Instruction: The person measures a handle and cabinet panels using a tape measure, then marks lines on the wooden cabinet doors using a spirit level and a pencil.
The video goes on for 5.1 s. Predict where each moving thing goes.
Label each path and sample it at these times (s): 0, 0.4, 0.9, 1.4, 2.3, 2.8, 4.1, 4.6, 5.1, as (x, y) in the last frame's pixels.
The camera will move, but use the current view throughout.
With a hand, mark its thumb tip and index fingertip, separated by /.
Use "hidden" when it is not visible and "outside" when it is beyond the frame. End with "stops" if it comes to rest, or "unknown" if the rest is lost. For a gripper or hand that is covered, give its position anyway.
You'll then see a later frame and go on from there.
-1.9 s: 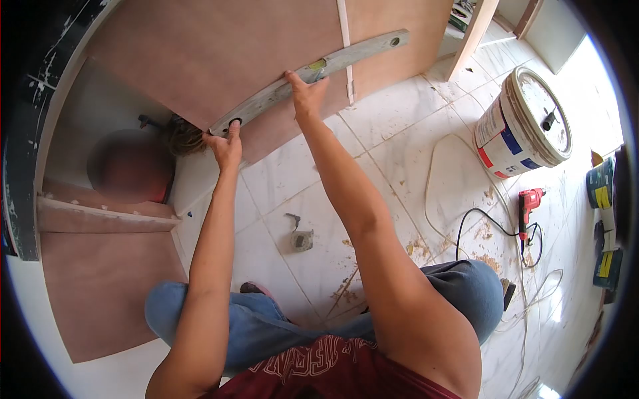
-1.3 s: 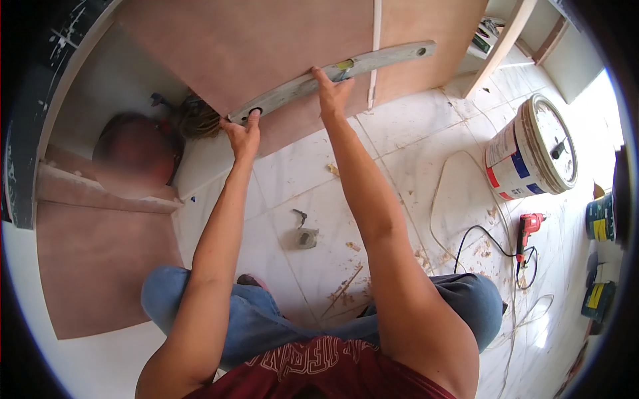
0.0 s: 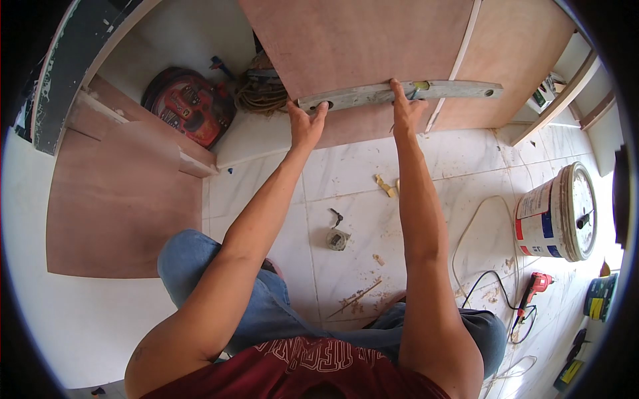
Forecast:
blue-gray pencil: hidden hidden (412, 96) (411, 95) (486, 120) (475, 99) (477, 94) (476, 98) (462, 100)
right hand: (392, 82)/(412, 89) (392, 81)/(406, 84) (395, 82)/(423, 95) (394, 81)/(422, 95) (496, 122)/(484, 120) (481, 93)/(475, 97) (482, 87)/(477, 92) (482, 93)/(474, 94) (465, 98)/(463, 93)

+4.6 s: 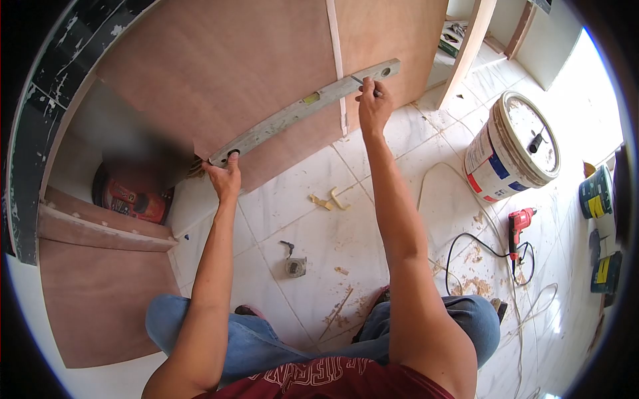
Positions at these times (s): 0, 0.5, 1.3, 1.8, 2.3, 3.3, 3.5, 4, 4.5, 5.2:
gray metal spirit level: (302, 108) (302, 107) (298, 110) (289, 113) (291, 113) (291, 113) (291, 113) (291, 113) (285, 114) (287, 125)
blue-gray pencil: (365, 86) (352, 94) (299, 109) (227, 164) (227, 165) (223, 158) (219, 160) (225, 160) (291, 140) (305, 157)
left hand: (237, 151)/(203, 156) (237, 151)/(204, 157) (235, 154)/(207, 152) (233, 155)/(209, 157) (235, 154)/(209, 157) (235, 154)/(210, 157) (234, 154)/(209, 157) (233, 154)/(209, 157) (235, 153)/(210, 157) (222, 160)/(198, 160)
right hand: (368, 78)/(363, 82) (353, 91)/(352, 87) (302, 112)/(299, 111) (230, 166)/(226, 161) (229, 165)/(226, 161) (230, 162)/(226, 159) (227, 165)/(222, 161) (231, 165)/(226, 162) (293, 119)/(286, 123) (301, 105)/(302, 116)

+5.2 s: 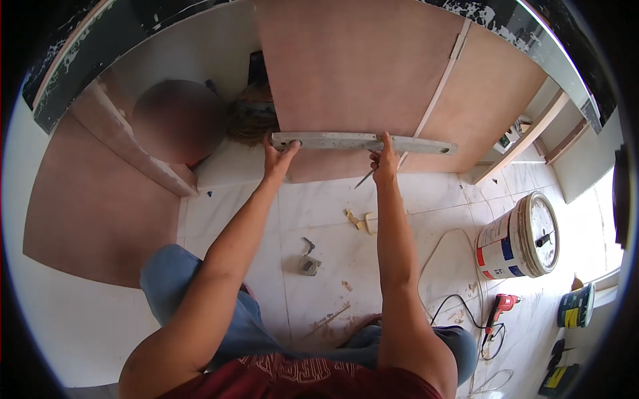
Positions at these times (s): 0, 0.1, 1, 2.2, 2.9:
gray metal spirit level: (367, 142) (366, 141) (302, 87) (294, 85) (286, 96)
blue-gray pencil: (367, 176) (363, 175) (342, 155) (324, 193) (325, 195)
left hand: (300, 142)/(272, 130) (295, 143)/(266, 129) (285, 103)/(281, 100) (296, 99)/(274, 75) (293, 105)/(277, 79)
right hand: (387, 132)/(379, 141) (384, 131)/(378, 141) (291, 134)/(315, 127) (287, 175)/(306, 170) (290, 175)/(304, 171)

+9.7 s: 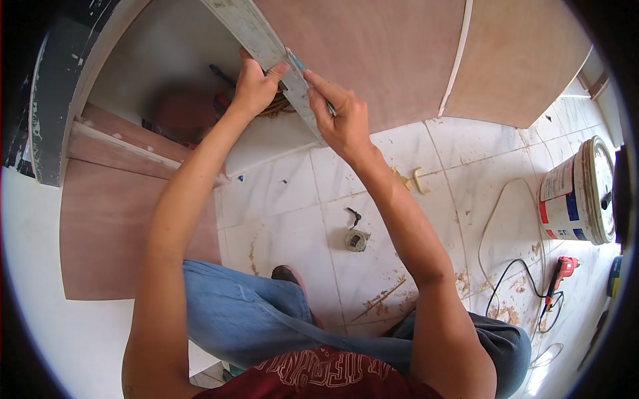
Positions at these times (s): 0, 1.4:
blue-gray pencil: (308, 77) (333, 74)
right hand: (311, 95)/(307, 78) (331, 94)/(324, 73)

